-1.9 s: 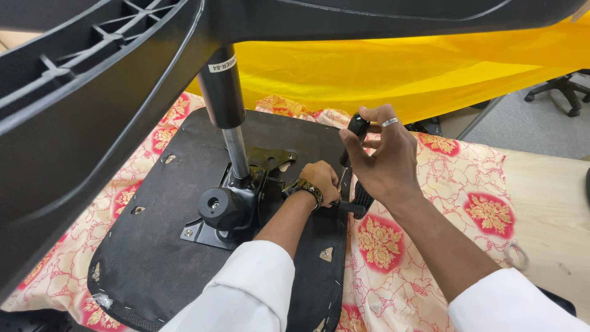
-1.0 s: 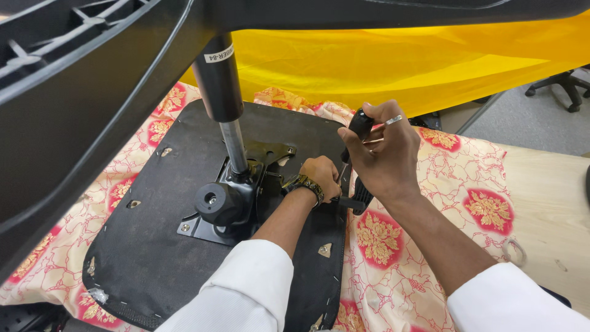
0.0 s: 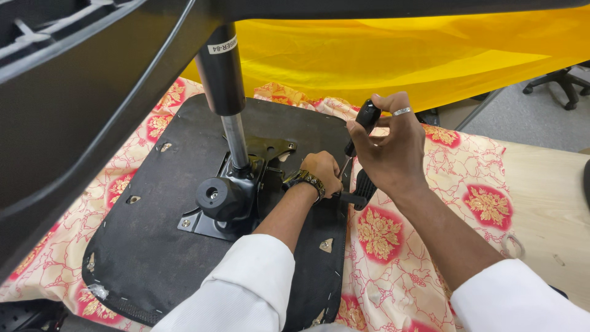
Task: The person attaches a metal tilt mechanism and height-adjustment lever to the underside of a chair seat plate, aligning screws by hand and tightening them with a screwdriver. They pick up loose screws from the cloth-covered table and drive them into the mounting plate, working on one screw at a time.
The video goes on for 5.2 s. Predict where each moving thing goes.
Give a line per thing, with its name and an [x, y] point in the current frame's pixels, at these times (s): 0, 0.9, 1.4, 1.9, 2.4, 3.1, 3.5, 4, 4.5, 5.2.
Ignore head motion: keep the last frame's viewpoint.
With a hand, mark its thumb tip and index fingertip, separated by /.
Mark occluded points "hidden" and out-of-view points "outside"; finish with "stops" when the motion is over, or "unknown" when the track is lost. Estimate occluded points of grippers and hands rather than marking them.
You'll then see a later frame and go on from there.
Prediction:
right hand: [349, 123]/[375, 104] [343, 128]/[371, 113] [341, 132]/[354, 102] [349, 132]/[365, 100] [333, 129]/[355, 107] [342, 123]/[371, 111] [353, 122]/[381, 112] [350, 123]/[380, 109] [331, 122]/[351, 109] [337, 123]/[362, 107]

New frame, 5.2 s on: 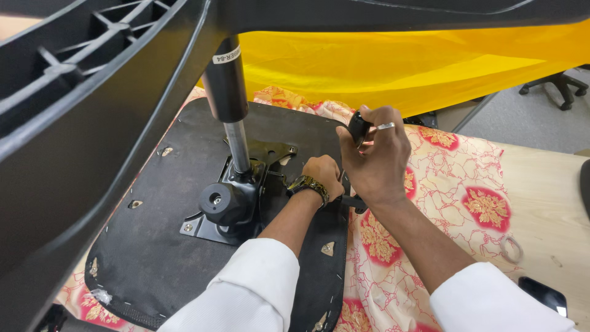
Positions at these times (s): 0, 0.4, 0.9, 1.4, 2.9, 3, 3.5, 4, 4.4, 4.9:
black-handled screwdriver: [353, 143] [348, 145] [352, 146] [348, 149] [356, 151] [352, 153] [350, 151] [358, 156] [348, 151] [352, 149]
right hand: [338, 129]/[364, 113] [340, 130]/[363, 113] [343, 125]/[372, 114] [350, 139]/[356, 108] [358, 137]/[372, 110] [353, 140]/[367, 113] [341, 138]/[362, 114] [369, 168]/[366, 155] [358, 159]/[352, 149] [361, 158]/[357, 148]

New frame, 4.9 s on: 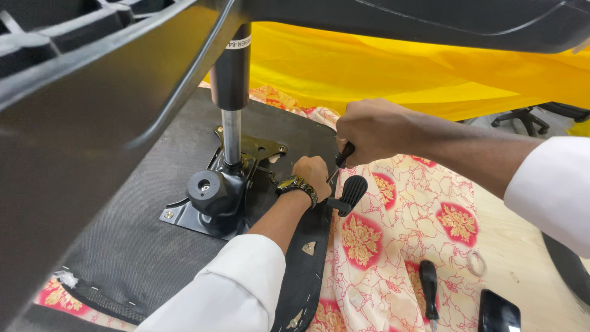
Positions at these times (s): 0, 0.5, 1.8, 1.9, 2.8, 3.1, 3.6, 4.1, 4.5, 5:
black-handled screwdriver: [345, 154] [343, 162] [336, 163] [338, 162] [338, 162] [343, 158] [347, 168] [344, 166] [338, 164] [344, 168]
right hand: [352, 163]/[349, 154] [350, 171]/[343, 154] [341, 153]/[345, 150] [343, 159]/[338, 145] [341, 159]/[347, 149] [357, 156]/[343, 143] [350, 170]/[361, 156] [351, 168]/[349, 161] [345, 164]/[352, 152] [347, 176]/[351, 163]

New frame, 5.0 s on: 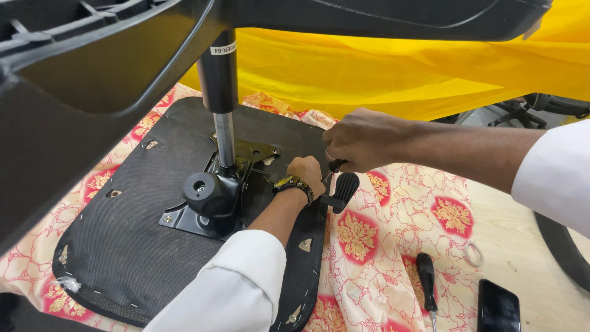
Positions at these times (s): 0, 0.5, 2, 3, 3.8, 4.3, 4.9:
black-handled screwdriver: [336, 164] [336, 160] [332, 164] [324, 159] [339, 161] [327, 159] [333, 158]
right hand: [339, 172]/[342, 159] [338, 163]/[346, 150] [335, 167]/[342, 151] [326, 161]/[331, 145] [341, 169]/[340, 152] [329, 163]/[340, 149] [337, 161]/[341, 147]

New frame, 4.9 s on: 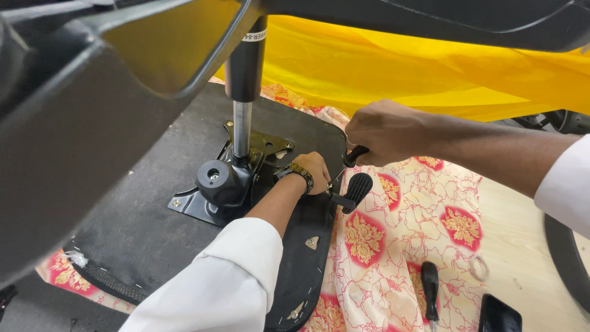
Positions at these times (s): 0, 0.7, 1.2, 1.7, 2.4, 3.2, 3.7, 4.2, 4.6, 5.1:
black-handled screwdriver: [352, 157] [341, 156] [343, 164] [339, 166] [346, 158] [343, 158] [342, 160] [344, 159] [339, 161] [343, 157]
left hand: [320, 183]/[328, 181] [319, 185]/[329, 183] [325, 189]/[328, 186] [329, 192]/[329, 187] [329, 189]/[328, 181] [331, 191]/[327, 183] [333, 192]/[329, 182] [327, 190]/[324, 184] stops
right hand: [357, 160]/[362, 146] [350, 158]/[351, 145] [341, 157]/[344, 146] [349, 164]/[349, 151] [347, 158]/[357, 144] [338, 133]/[348, 134] [356, 152]/[359, 147] [339, 140]/[352, 139] [349, 158]/[342, 152] [347, 152]/[359, 146]

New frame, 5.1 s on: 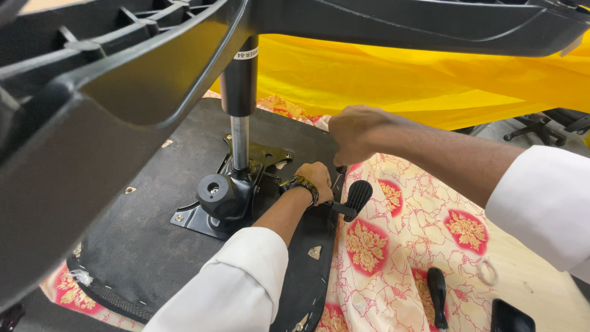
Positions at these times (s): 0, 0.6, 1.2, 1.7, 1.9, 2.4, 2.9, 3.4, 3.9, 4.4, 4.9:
black-handled screwdriver: [341, 167] [345, 168] [342, 166] [340, 174] [342, 171] [343, 170] [388, 194] [397, 208] [390, 218] [383, 221] [383, 216]
left hand: [329, 198]/[326, 193] [329, 198]/[328, 191] [327, 198]/[327, 190] [328, 200]/[327, 192] [329, 201]/[328, 192] [331, 202]/[326, 193] [327, 203]/[328, 191] [322, 199]/[321, 196] [340, 205]/[329, 193] [333, 204]/[327, 194] [339, 204]/[327, 192]
right hand: [345, 161]/[356, 155] [344, 158]/[362, 156] [348, 167]/[352, 158] [345, 172]/[353, 160] [348, 172]/[360, 159] [355, 168]/[358, 160] [389, 200]/[399, 206] [397, 207]/[392, 220] [389, 216]/[385, 230] [382, 219]/[379, 233] [383, 214]/[379, 229]

